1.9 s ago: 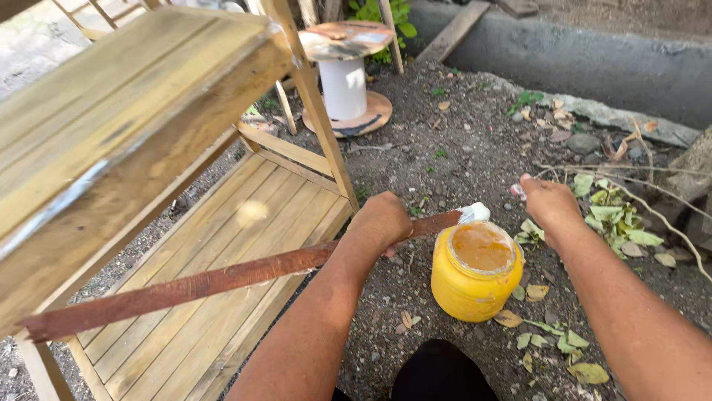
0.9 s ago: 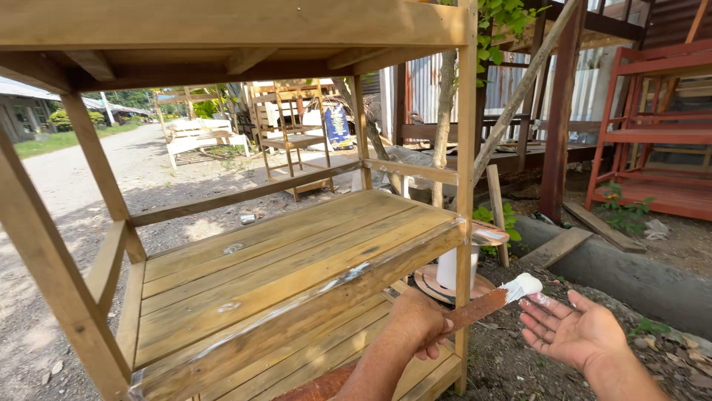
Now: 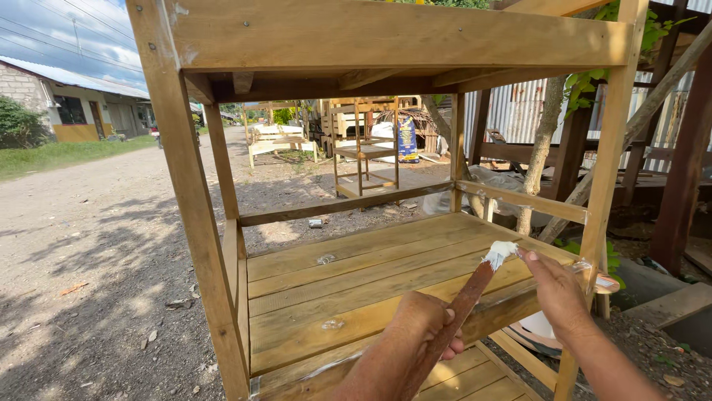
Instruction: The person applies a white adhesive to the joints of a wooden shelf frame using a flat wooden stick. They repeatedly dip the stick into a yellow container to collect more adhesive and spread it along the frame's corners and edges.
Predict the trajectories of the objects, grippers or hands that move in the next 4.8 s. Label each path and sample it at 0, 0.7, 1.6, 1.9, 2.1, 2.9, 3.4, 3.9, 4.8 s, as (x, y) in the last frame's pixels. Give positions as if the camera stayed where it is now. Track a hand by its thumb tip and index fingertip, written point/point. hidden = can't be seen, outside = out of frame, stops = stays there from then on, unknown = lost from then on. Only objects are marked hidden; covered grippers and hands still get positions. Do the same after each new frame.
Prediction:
long flat reddish-brown wooden stick: (438, 345) (442, 307) (416, 273) (432, 260) (427, 252) (421, 233) (425, 232) (424, 231) (422, 238)
left hand: (445, 315)/(452, 330) (438, 283)/(448, 291) (411, 260)/(421, 264) (423, 269)/(429, 270) (417, 270)/(418, 267) (415, 228)/(421, 232) (420, 226)/(425, 231) (420, 224)/(426, 226) (419, 229)/(427, 235)
right hand: (530, 255)/(517, 251) (510, 228)/(486, 239) (493, 225)/(487, 218) (490, 220)/(490, 204) (479, 216)/(480, 199) (466, 214)/(468, 191) (468, 214)/(465, 194) (466, 214)/(462, 198) (466, 221)/(470, 198)

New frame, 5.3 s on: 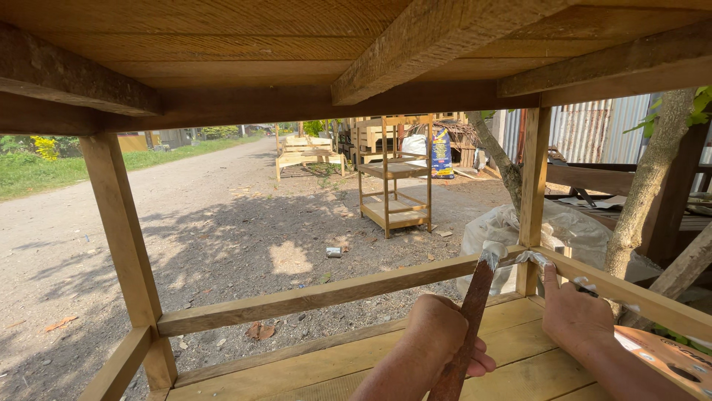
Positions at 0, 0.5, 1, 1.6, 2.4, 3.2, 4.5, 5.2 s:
long flat reddish-brown wooden stick: (466, 340) (466, 340) (458, 338) (460, 341) (458, 340) (459, 341) (454, 332) (456, 329)
left hand: (461, 325)/(471, 332) (461, 323)/(474, 336) (453, 318)/(462, 326) (454, 315)/(464, 320) (449, 319)/(460, 327) (449, 317)/(461, 324) stops
right hand: (559, 302)/(554, 263) (552, 309)/(550, 267) (531, 296)/(537, 250) (537, 300)/(533, 258) (536, 289)/(530, 244) (547, 297)/(539, 275) (525, 289)/(534, 251) (525, 287)/(525, 248)

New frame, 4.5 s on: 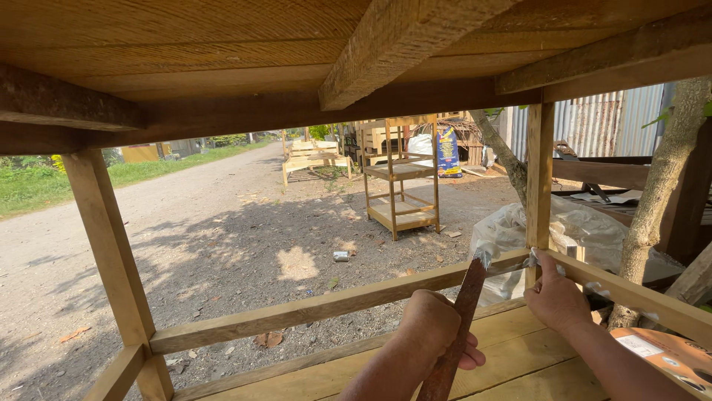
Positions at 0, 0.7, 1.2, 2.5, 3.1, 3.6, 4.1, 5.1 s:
long flat reddish-brown wooden stick: (458, 340) (460, 336) (474, 325) (470, 331) (450, 342) (438, 350) (414, 366) (398, 368)
left hand: (452, 320)/(464, 326) (453, 321)/(463, 328) (462, 316)/(473, 327) (479, 270)/(479, 282) (463, 276)/(467, 286) (450, 285)/(456, 299) (429, 288)/(437, 301) (414, 292)/(419, 307)
right hand: (534, 291)/(542, 252) (534, 290)/(533, 248) (521, 296)/(535, 252) (544, 297)/(544, 253) (532, 294)/(537, 255) (521, 289)/(521, 263) (490, 291)/(498, 261) (449, 300)/(477, 262)

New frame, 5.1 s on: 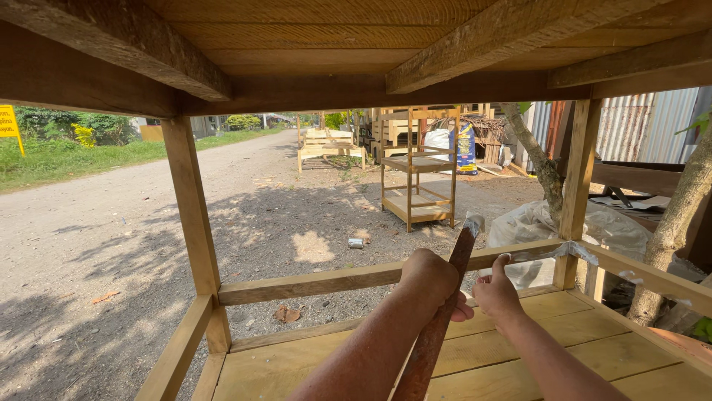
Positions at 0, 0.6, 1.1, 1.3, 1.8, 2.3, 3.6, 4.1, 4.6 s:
long flat reddish-brown wooden stick: (431, 340) (430, 342) (429, 349) (425, 354) (435, 359) (439, 367) (431, 357) (425, 353) (419, 353)
left hand: (450, 272)/(453, 287) (447, 275)/(449, 288) (449, 278)/(447, 288) (445, 282)/(445, 291) (452, 297)/(453, 307) (449, 304)/(453, 314) (437, 295)/(446, 310) (434, 292)/(442, 305) (430, 292)/(436, 301)
right hand: (476, 285)/(505, 253) (502, 292)/(516, 250) (487, 299)/(480, 261) (494, 277)/(486, 246) (486, 276)/(482, 260) (490, 277)/(485, 244) (501, 292)/(511, 255) (491, 292)/(499, 254) (491, 282)/(495, 252)

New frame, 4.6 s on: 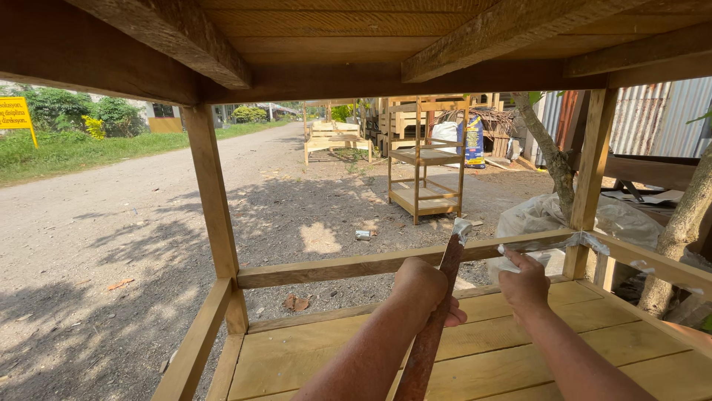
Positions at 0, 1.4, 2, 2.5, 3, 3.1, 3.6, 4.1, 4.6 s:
long flat reddish-brown wooden stick: (427, 339) (417, 336) (414, 339) (412, 337) (403, 338) (402, 340) (410, 337) stops
left hand: (439, 280)/(445, 289) (429, 272)/(434, 281) (425, 275)/(432, 285) (424, 272)/(430, 283) (414, 268)/(419, 281) stops
right hand: (499, 271)/(504, 242) (474, 283)/(471, 259) (470, 281)/(472, 255) (458, 282)/(462, 251) (427, 289)/(449, 251) (420, 294)/(440, 252) (500, 290)/(500, 247) (522, 287)/(523, 243) (514, 291)/(504, 248)

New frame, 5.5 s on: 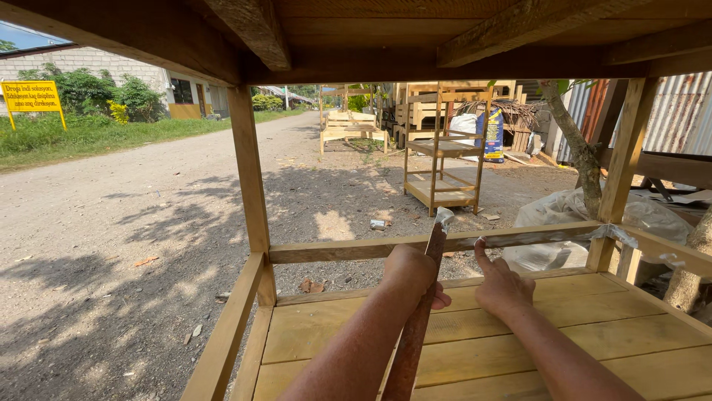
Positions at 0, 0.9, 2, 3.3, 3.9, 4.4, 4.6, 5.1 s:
left hand: (425, 264)/(431, 268) (415, 262)/(419, 269) (419, 265)/(422, 276) (416, 262)/(415, 268) (412, 266)/(415, 271) (418, 277)/(426, 285) (417, 278)/(425, 288) (411, 270)/(418, 279)
right hand: (489, 287)/(480, 239) (443, 287)/(458, 242) (462, 279)/(463, 241) (420, 295)/(431, 280) (452, 258)/(446, 230) (452, 247)/(448, 235) (450, 251)/(446, 228) (461, 267)/(452, 244)

